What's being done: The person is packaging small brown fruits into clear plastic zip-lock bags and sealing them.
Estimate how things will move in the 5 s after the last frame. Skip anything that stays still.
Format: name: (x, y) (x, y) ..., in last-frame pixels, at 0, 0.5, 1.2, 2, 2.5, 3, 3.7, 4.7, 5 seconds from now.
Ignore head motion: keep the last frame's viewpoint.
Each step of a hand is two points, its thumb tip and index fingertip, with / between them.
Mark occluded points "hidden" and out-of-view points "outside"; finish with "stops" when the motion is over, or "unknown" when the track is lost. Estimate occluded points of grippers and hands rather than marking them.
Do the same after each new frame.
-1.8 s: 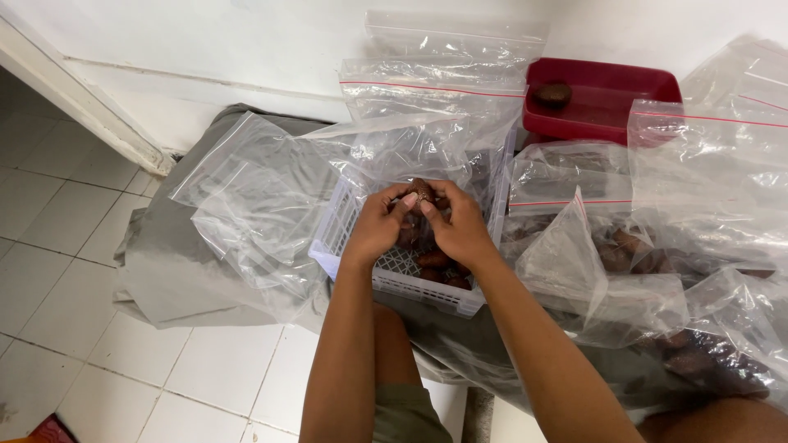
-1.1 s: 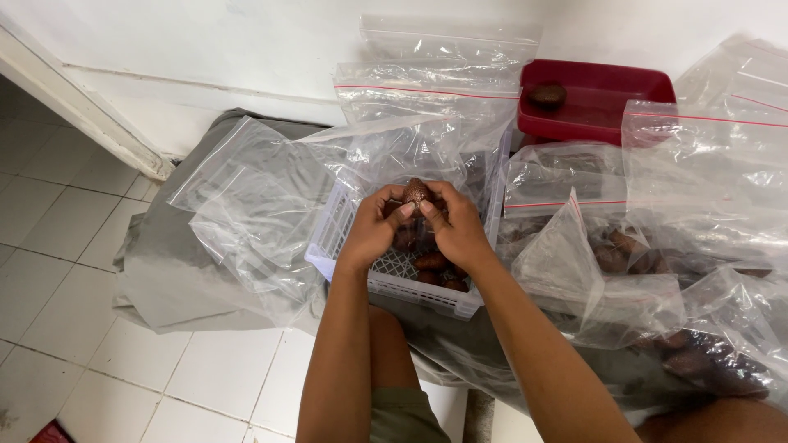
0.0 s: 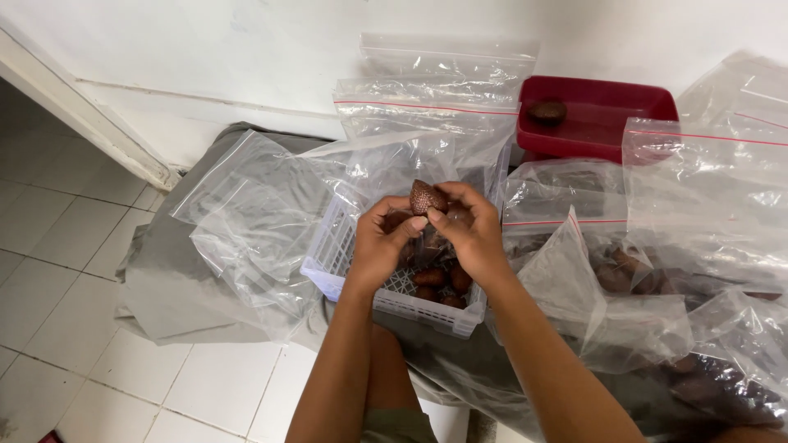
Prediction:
brown salak fruit: (426, 198) (575, 93) (550, 125) stops
left hand: (425, 215)/(421, 200) (546, 145)/(545, 115) (536, 152)/(539, 126) (417, 250)/(407, 266) (420, 278)/(417, 287) (419, 278)/(416, 275) (418, 209)/(411, 205) (426, 220)/(420, 209) (430, 225)/(422, 211)
right hand: (429, 211)/(436, 187) (580, 102)/(599, 88) (577, 130)/(564, 115) (445, 217)/(437, 217) (446, 296)/(447, 289) (433, 298)/(439, 276) (407, 235)/(422, 213) (426, 215)/(426, 200) (429, 213)/(428, 199)

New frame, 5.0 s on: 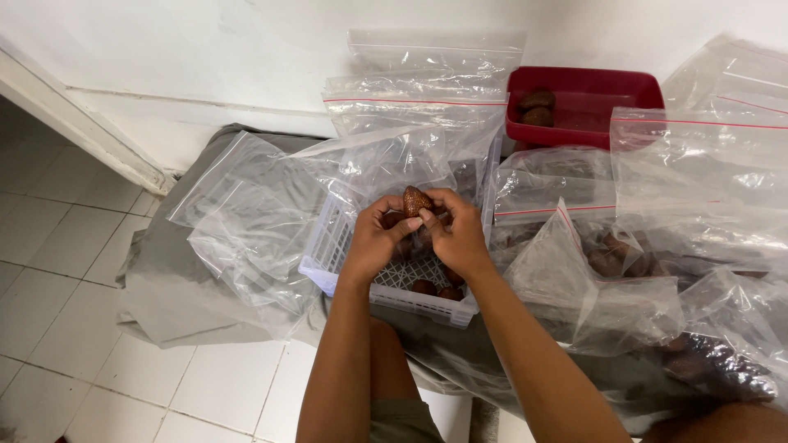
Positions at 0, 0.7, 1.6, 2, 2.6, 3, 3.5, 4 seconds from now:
brown salak fruit: (416, 202) (517, 136) (568, 106) stops
clear zip-lock bag of fruits: (396, 172) (396, 172) (396, 172) (396, 172) (396, 172) (398, 174) (397, 181) (395, 194)
left hand: (424, 219)/(416, 206) (507, 157)/(510, 135) (554, 128)/(552, 113) (533, 164)/(546, 164) (403, 267)/(400, 274) (409, 267)/(413, 223) (404, 262)/(411, 228) (408, 264)/(412, 253)
right hand: (423, 207)/(421, 193) (515, 147)/(525, 124) (582, 103)/(584, 95) (547, 94)/(540, 87) (440, 262)/(449, 270) (442, 248)/(445, 229) (441, 259)/(443, 241) (433, 294)/(427, 253)

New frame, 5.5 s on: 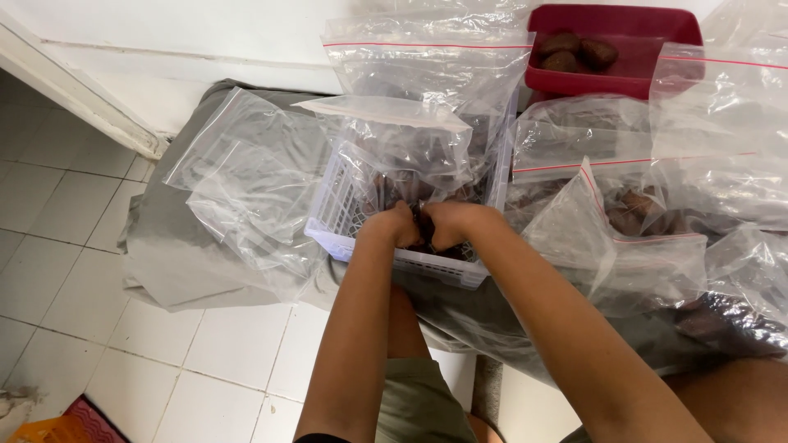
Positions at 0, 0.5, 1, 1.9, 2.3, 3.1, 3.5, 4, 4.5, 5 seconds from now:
brown salak fruit: hidden hidden (423, 221) (418, 195) (410, 187) (631, 28) (594, 62) (598, 62) stops
left hand: (409, 238)/(406, 231) (403, 242)/(407, 226) (404, 239)/(404, 226) (420, 222)/(423, 201) (411, 192)/(406, 180) (583, 68)/(600, 34) (569, 98)/(571, 65) (590, 73)/(624, 35) (407, 201)/(407, 212) (412, 237)/(402, 237)
right hand: (441, 244)/(431, 220) (436, 250)/(428, 216) (436, 259)/(420, 216) (426, 212)/(410, 183) (405, 206)/(399, 171) (625, 19)/(627, 9) (609, 54)/(604, 50) (605, 43)/(600, 34) (427, 213)/(426, 218) (449, 264)/(448, 247)

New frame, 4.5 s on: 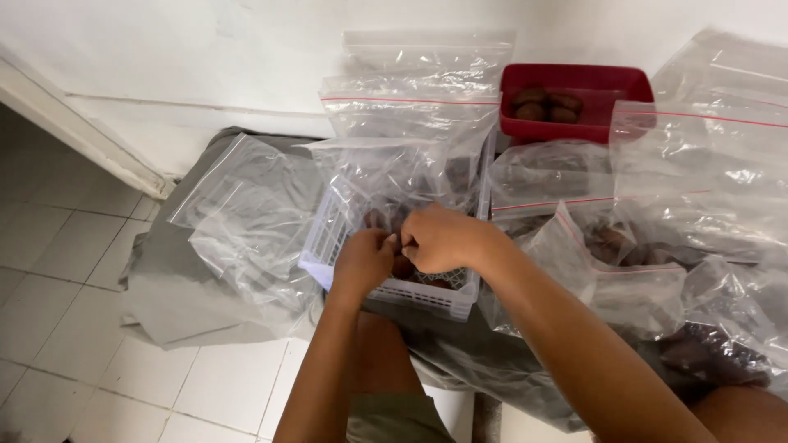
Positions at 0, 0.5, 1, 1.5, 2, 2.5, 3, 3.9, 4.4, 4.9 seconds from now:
brown salak fruit: hidden hidden (405, 246) (406, 224) (393, 218) (393, 216) (425, 213) (588, 108) (588, 104) (587, 98)
left hand: (394, 238)/(395, 248) (399, 271)/(391, 272) (406, 249)/(398, 254) (421, 213)/(402, 216) (378, 201)/(391, 208) (373, 211)/(390, 201) (402, 206)/(418, 194) (561, 133)/(561, 111) (554, 178)/(577, 167) (385, 265)/(386, 275)
right hand: (412, 249)/(412, 253) (439, 298)/(438, 282) (399, 270)/(414, 262) (393, 244)/(403, 216) (394, 224)/(399, 198) (391, 233)/(398, 201) (423, 231)/(431, 188) (596, 117)/(608, 101) (567, 70)/(562, 57) (403, 284)/(403, 280)

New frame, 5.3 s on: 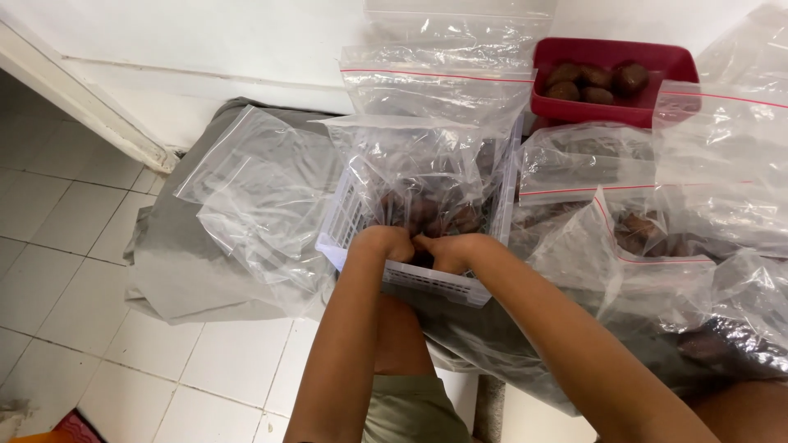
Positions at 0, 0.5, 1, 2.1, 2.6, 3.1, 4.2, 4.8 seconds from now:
brown salak fruit: hidden hidden (419, 246) (419, 218) (416, 193) (416, 189) (484, 172) (665, 68)
left hand: (403, 253)/(400, 263) (392, 256)/(395, 262) (406, 260)/(404, 264) (422, 223)/(415, 214) (405, 188)/(409, 188) (414, 184)/(415, 185) (476, 185)/(481, 164) (615, 99)/(620, 81)
right hand: (428, 290)/(416, 236) (434, 296)/(420, 231) (418, 283)/(425, 244) (405, 241)/(407, 215) (407, 210)/(414, 179) (419, 186)/(412, 178) (477, 194)/(478, 164) (664, 79)/(687, 54)

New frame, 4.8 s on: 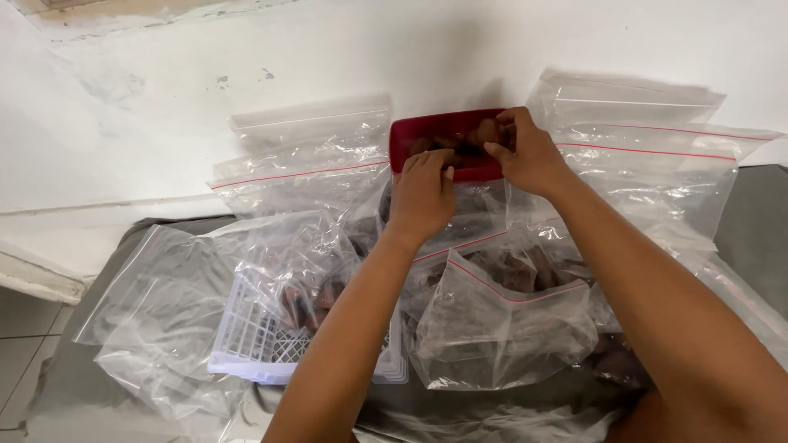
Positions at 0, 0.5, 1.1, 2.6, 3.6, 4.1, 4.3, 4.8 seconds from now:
brown salak fruit: (490, 133) (471, 156) stops
brown salak fruit: hidden hidden hidden (334, 330) (315, 284) (316, 281) (313, 281) (328, 284)
left hand: (449, 170)/(453, 153) (447, 188)/(451, 159) (316, 305)/(351, 306) (320, 333)/(335, 347) (299, 275)/(313, 294) (314, 282)/(317, 274) (315, 281)/(312, 286) (329, 287)/(332, 290)
right hand: (490, 143)/(502, 120) (478, 154)/(475, 150) (349, 266)/(344, 254) (327, 367)/(345, 340) (304, 312)/(323, 266) (313, 299)/(311, 258) (308, 307)/(309, 262) (324, 314)/(323, 267)

